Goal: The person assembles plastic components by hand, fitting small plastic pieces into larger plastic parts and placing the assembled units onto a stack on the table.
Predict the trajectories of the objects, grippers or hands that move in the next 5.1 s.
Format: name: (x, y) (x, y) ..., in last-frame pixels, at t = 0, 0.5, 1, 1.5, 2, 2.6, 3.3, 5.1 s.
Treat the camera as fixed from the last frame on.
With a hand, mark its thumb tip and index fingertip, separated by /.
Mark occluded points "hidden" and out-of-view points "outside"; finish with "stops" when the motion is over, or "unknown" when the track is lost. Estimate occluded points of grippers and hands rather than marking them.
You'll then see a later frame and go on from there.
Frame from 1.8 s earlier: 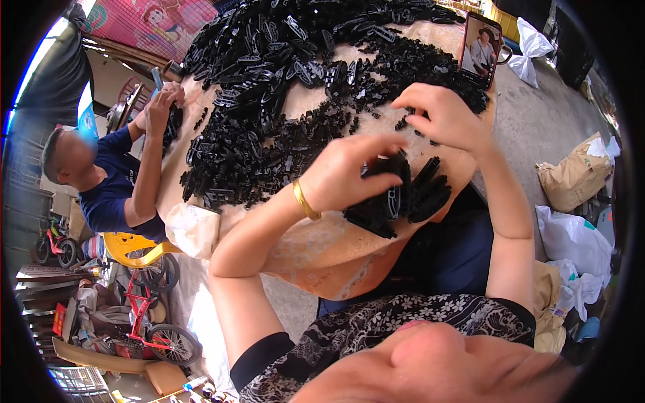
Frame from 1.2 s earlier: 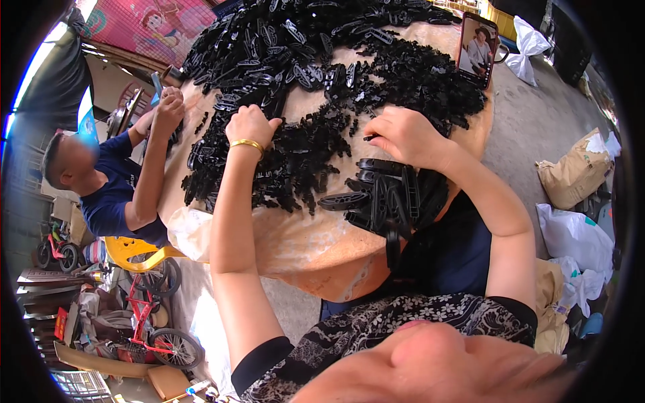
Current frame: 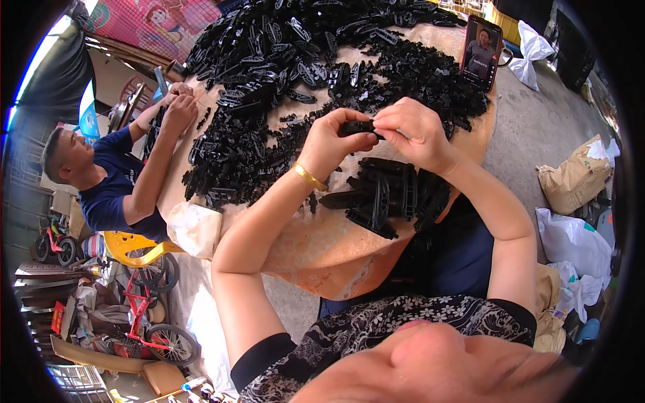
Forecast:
black oblong plastic shell: (361, 129) (367, 127) (359, 144) (370, 131) (397, 177) (397, 177) (397, 177) hidden
black oblong plastic shell: hidden hidden hidden hidden hidden (307, 85) (369, 120) (406, 183)
small black plastic insert: (375, 124) (373, 109) hidden hidden hidden hidden hidden hidden
left hand: (373, 138)/(366, 122) (360, 115)/(371, 117) (364, 128)/(373, 130) (365, 142)/(368, 120) (326, 107)/(333, 91) (314, 95)/(305, 80) (367, 128)/(365, 112) (354, 81)/(339, 65)
right hand: (382, 128)/(382, 125) (387, 122)/(387, 117) (383, 133)/(378, 129) (378, 141)/(373, 118) (374, 132)/(361, 114) (386, 129)/(380, 121) (377, 121)/(375, 106) (380, 129)/(379, 120)

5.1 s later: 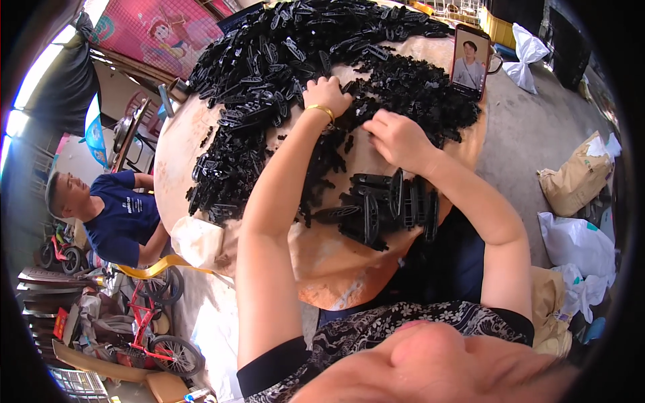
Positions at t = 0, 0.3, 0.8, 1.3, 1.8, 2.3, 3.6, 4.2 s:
black oblong plastic shell: hidden (329, 118) (337, 112) (349, 135) (353, 135) (348, 153) (380, 184) (380, 184)
black oblong plastic shell: hidden hidden hidden hidden hidden hidden (319, 120) (329, 108)
left hand: (349, 97)/(335, 82) (322, 125)/(323, 117) (328, 124)/(328, 116) (361, 146)/(362, 131) (357, 140)/(360, 137) (350, 134)/(362, 145) (317, 125)/(309, 114) (322, 120)/(320, 109)
right hand: (375, 143)/(373, 135) (379, 139)/(378, 136) (370, 133)/(374, 124) (371, 139)/(373, 133) (375, 135)/(372, 130) (376, 147)/(367, 143) (395, 157)/(392, 148) (376, 129)/(376, 122)

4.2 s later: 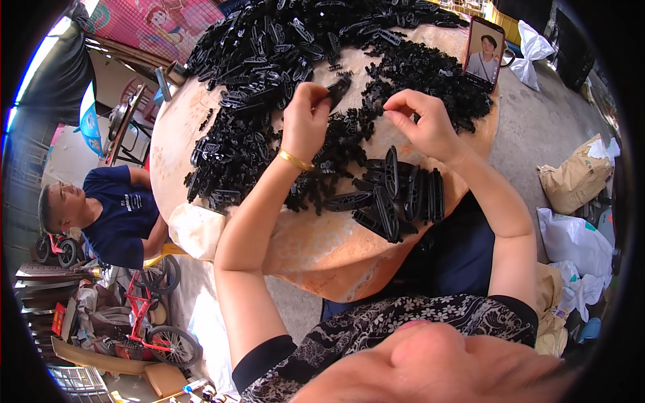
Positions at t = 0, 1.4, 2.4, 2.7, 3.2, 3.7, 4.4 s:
black oblong plastic shell: (338, 92) (362, 147) (374, 137) (373, 147) (392, 173) stops
black oblong plastic shell: hidden hidden hidden hidden (312, 110) (362, 123) (366, 120)
left hand: (330, 103)/(329, 92) (363, 123)/(377, 139) (375, 152)/(378, 131) (381, 163)/(384, 138) (309, 118)/(299, 110) (365, 130)/(359, 116) (368, 125)/(367, 113)
right hand: (389, 115)/(388, 107) (389, 137)/(382, 133) (384, 143)/(376, 121) (389, 135)/(376, 119) (393, 123)/(379, 116) (392, 104)/(382, 97) (389, 121)/(382, 114)

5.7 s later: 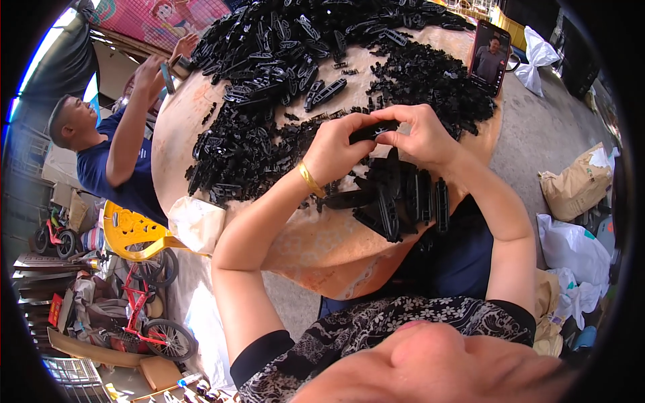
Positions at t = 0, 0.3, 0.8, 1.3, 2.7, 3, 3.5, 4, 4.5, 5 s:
black oblong plastic shell: (373, 131) (379, 155) (396, 177) stops
black oblong plastic shell: (330, 92) (330, 92) (338, 97) (339, 99) (364, 129) (368, 136) (369, 132) (375, 163) stops
black oblong plastic shell: hidden hidden hidden hidden (320, 107) (320, 107) (320, 107) (324, 106) (373, 123) (375, 124)
left hand: (371, 145)/(375, 121) (388, 155)/(394, 136) (334, 108)/(331, 96) (331, 107)/(328, 94) (362, 107)/(374, 109) (370, 119)/(378, 122) (378, 147)/(382, 127) (319, 112)/(311, 101) (376, 128)/(374, 116) (377, 129)/(377, 116)
right hand: (380, 137)/(372, 117) (391, 113)/(385, 96) (392, 125)/(388, 119) (384, 125)/(382, 112) (391, 124)/(386, 119) (398, 130)/(386, 124) (387, 127)/(378, 111) (393, 126)/(395, 119) (389, 111)/(389, 104) (387, 120)/(384, 105)

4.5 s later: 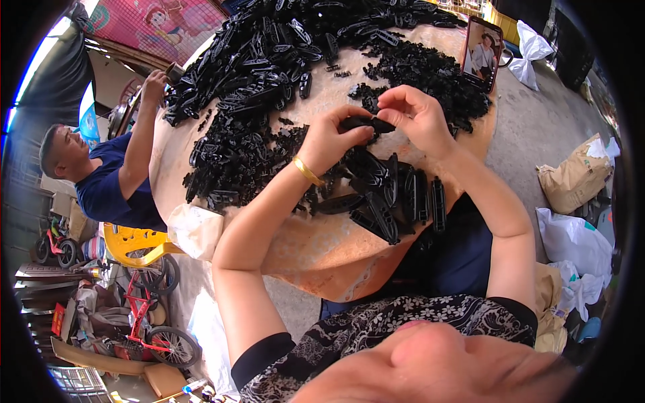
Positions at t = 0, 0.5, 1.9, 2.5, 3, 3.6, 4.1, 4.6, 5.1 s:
bunch of assembled black plastic units: (388, 197) (388, 197) (401, 201) (402, 216) hidden hidden hidden hidden hidden
bunch of loose black plastic shells: hidden hidden (264, 75) (264, 75) (264, 75) (296, 63) (311, 46) (317, 35) (316, 56)
left hand: (369, 130)/(368, 117) (371, 130)/(370, 118) (382, 224)/(396, 197) (408, 288)/(430, 268) (378, 222)/(384, 209) (304, 73)/(286, 73) (315, 31)/(295, 27) (297, 26)/(277, 27) (303, 30)/(296, 38)
right hand: (382, 112)/(382, 105) (380, 122)/(376, 107) (402, 202)/(375, 174) (431, 208)/(427, 213) (427, 201)/(416, 205) (403, 187)/(385, 184) (376, 31)/(375, 32) (367, 5)/(385, 4) (324, 17)/(339, 28)

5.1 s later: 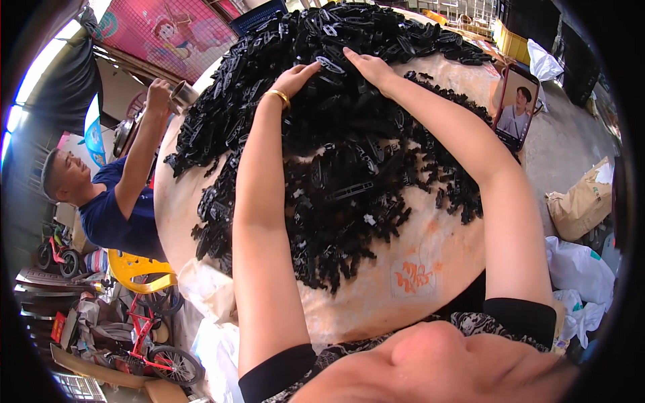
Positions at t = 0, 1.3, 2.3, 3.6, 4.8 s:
black oblong plastic shell: hidden (425, 236) (412, 230) (415, 246) (404, 283)
bunch of loose black plastic shells: (333, 96) (374, 180) stops
left hand: (318, 63)/(310, 70) (414, 246)/(401, 235) (416, 238)/(413, 213) (414, 261)/(417, 233) (413, 245)/(413, 224)
right hand: (342, 49)/(356, 59) (454, 210)/(455, 202) (439, 235)/(439, 234) (429, 257)/(430, 235) (454, 214)/(444, 204)

